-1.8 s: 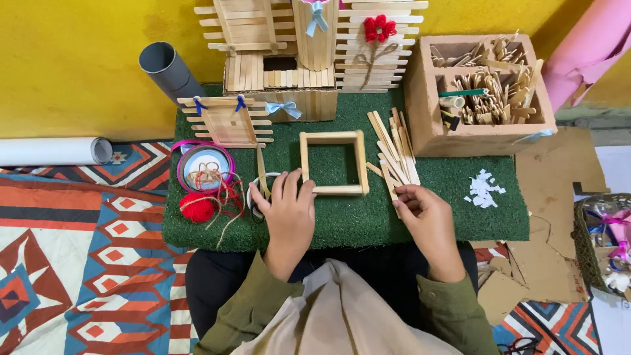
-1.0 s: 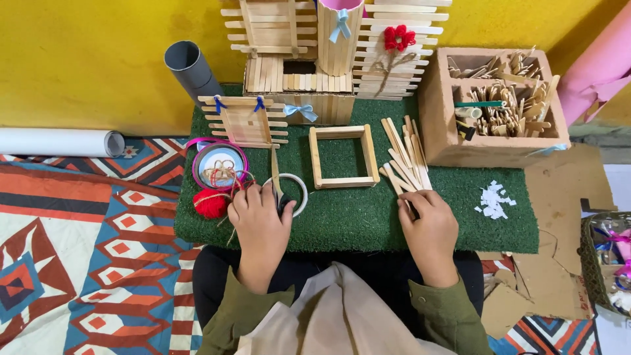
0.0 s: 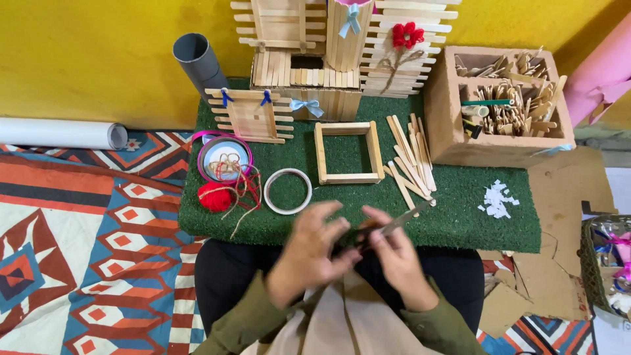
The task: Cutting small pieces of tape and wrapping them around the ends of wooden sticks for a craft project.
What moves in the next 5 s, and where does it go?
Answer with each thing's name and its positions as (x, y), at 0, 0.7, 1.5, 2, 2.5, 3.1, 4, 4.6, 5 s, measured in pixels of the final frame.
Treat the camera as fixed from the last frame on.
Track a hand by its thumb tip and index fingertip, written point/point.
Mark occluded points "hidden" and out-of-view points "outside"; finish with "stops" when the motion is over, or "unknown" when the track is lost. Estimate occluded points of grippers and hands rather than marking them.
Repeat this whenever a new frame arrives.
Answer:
black-handled scissors: (386, 229) (421, 209) (415, 222) (409, 215) (401, 210) (391, 211) (387, 202) (326, 208) (330, 205)
white tape roll: (288, 191) (310, 199) (351, 203) (371, 220) (351, 212) (351, 217) (345, 224) (296, 193) (344, 210)
left hand: (358, 253)/(347, 218) (316, 219)/(306, 185) (362, 231)/(367, 205) (376, 227)/(377, 202) (349, 206)/(359, 184) (351, 213)/(365, 185) (344, 224)/(357, 203) (295, 199)/(294, 169) (340, 220)/(347, 194)
right hand: (371, 237)/(365, 210) (384, 237)/(398, 210) (363, 222)/(389, 211) (377, 207)/(388, 201) (399, 247)/(406, 215) (398, 255)/(415, 223) (392, 238)/(399, 204) (334, 231)/(335, 206) (350, 201)/(352, 198)

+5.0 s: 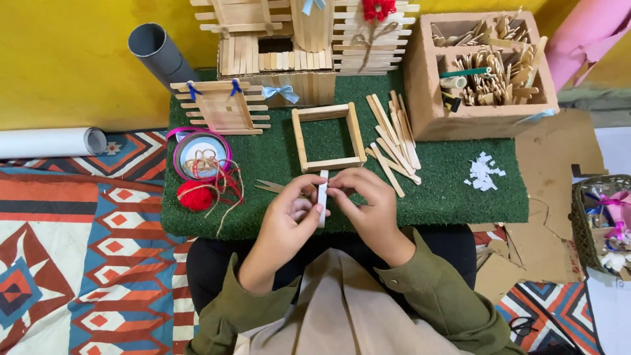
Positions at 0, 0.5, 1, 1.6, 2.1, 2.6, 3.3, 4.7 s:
white tape roll: (321, 198) (341, 209) (283, 180) stops
wooden craft stick: (386, 170) (386, 170) (389, 170) (356, 199) (342, 197) (343, 206) (346, 211) (353, 207)
left hand: (321, 208)/(325, 180) (342, 216)/(347, 181) (298, 194)/(299, 159) (378, 215)/(375, 190) (356, 196)/(354, 192) (356, 202)/(355, 201) (363, 204)/(360, 205) (362, 211)/(360, 211)
right hand: (327, 188)/(329, 184) (349, 183)/(349, 183) (400, 189)/(411, 185) (386, 210)/(395, 196) (382, 196)/(381, 198) (382, 192)/(379, 194) (380, 191)/(376, 194) (381, 225)/(378, 225)

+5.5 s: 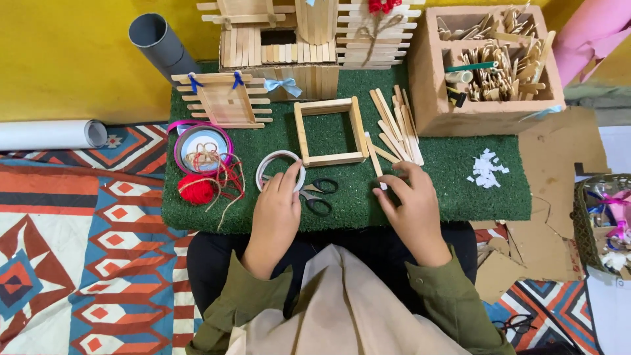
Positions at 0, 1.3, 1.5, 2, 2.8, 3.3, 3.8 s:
black-handled scissors: (302, 191) (378, 198) (365, 199) (357, 194) (352, 189) (320, 195) (325, 190)
white tape roll: (280, 174) (313, 192) (322, 194) (323, 198) (296, 196) (298, 189) (323, 201)
left hand: (295, 194)/(300, 161) (319, 195)/(317, 175) (325, 199)/(324, 179) (330, 202)/(332, 180) (298, 200)/(295, 169) (303, 201)/(302, 178) (325, 210)/(328, 191)
right hand: (378, 186)/(382, 180) (389, 233)/(384, 190) (390, 228)/(374, 196) (383, 212)/(372, 190) (368, 217)/(368, 181) (340, 212)/(335, 192) (331, 194)/(327, 191)

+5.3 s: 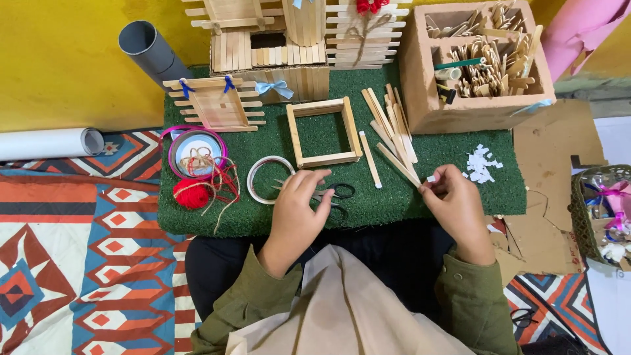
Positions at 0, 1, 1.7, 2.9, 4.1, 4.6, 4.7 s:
wooden craft stick: (398, 165) (370, 182) (356, 186) (367, 195) (332, 187) (386, 162) (381, 158)
wooden craft stick: (391, 146) (391, 146) (392, 170) (380, 167) stops
left hand: (333, 194)/(332, 173) (369, 181)/(374, 179) (360, 187)/(363, 179) (364, 209)/(369, 203) (333, 186)/(338, 177) (311, 190)/(297, 164) (302, 195)/(293, 171)
right hand: (423, 190)/(436, 183) (399, 205)/(421, 197) (411, 191)/(429, 190) (376, 181)/(377, 188) (374, 202)/(364, 192) (397, 183)/(400, 173) (392, 187)/(394, 181)

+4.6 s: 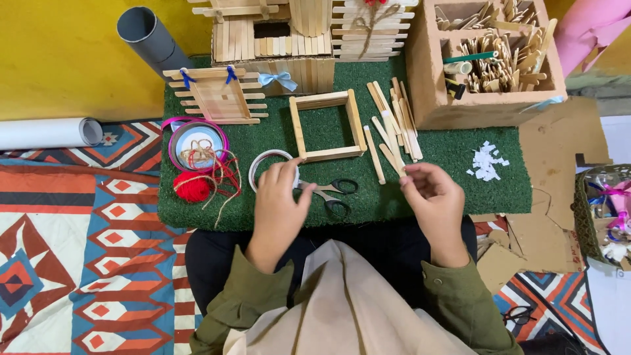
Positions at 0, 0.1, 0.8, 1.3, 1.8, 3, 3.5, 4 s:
black-handled scissors: (315, 188) (315, 188) (315, 188) (324, 191) (369, 175) (343, 200) (336, 178) (304, 184)
white tape roll: (273, 173) (274, 171) (267, 167) (272, 168) (298, 178) (315, 195) (273, 182) (259, 181)
wooden craft stick: (391, 158) (387, 154) (373, 156) stops
left hand: (314, 186)/(301, 159) (304, 190)/(295, 166) (282, 179)/(287, 166) (271, 177)/(267, 162) (301, 182)/(304, 165) (318, 204)/(326, 192) (272, 198)/(263, 164) (253, 185)/(238, 161)
right hand: (402, 180)/(406, 170) (397, 183)/(400, 177) (369, 189)/(362, 183) (344, 204)/(333, 188) (390, 210)/(380, 165) (373, 214)/(359, 198) (340, 203)/(351, 180) (333, 206)/(327, 177)

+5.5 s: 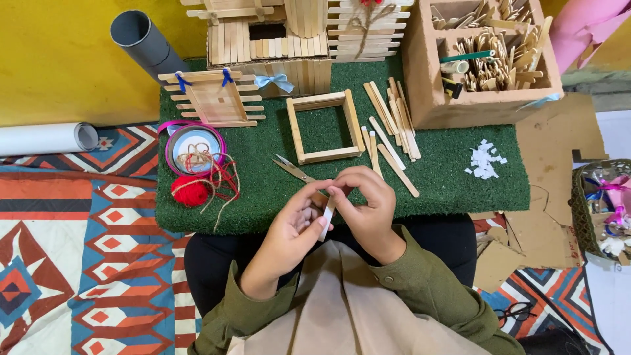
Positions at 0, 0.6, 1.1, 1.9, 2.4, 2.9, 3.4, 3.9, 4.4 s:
white tape roll: (325, 216) (277, 164) (283, 170) (283, 170) (283, 170) (283, 170) (283, 170) (280, 169) (265, 161)
wooden craft stick: (375, 155) (376, 159) (357, 184) (363, 193) (363, 195) (361, 219) (365, 246) (387, 147) (380, 157)
left hand: (324, 219)/(328, 180) (290, 181)/(301, 150) (344, 195)/(325, 161) (354, 211)/(359, 194) (355, 208)/(362, 195) (361, 223)/(368, 206) (362, 245)/(375, 232) (301, 183)/(303, 152) (278, 175)/(284, 160)
right hand: (328, 184)/(333, 186) (380, 193)/(392, 179) (396, 183)/(399, 172) (379, 184)/(380, 186) (377, 180)/(377, 182) (378, 186)/(378, 172) (386, 227)/(384, 223) (400, 176)/(400, 176) (405, 179)/(399, 167)

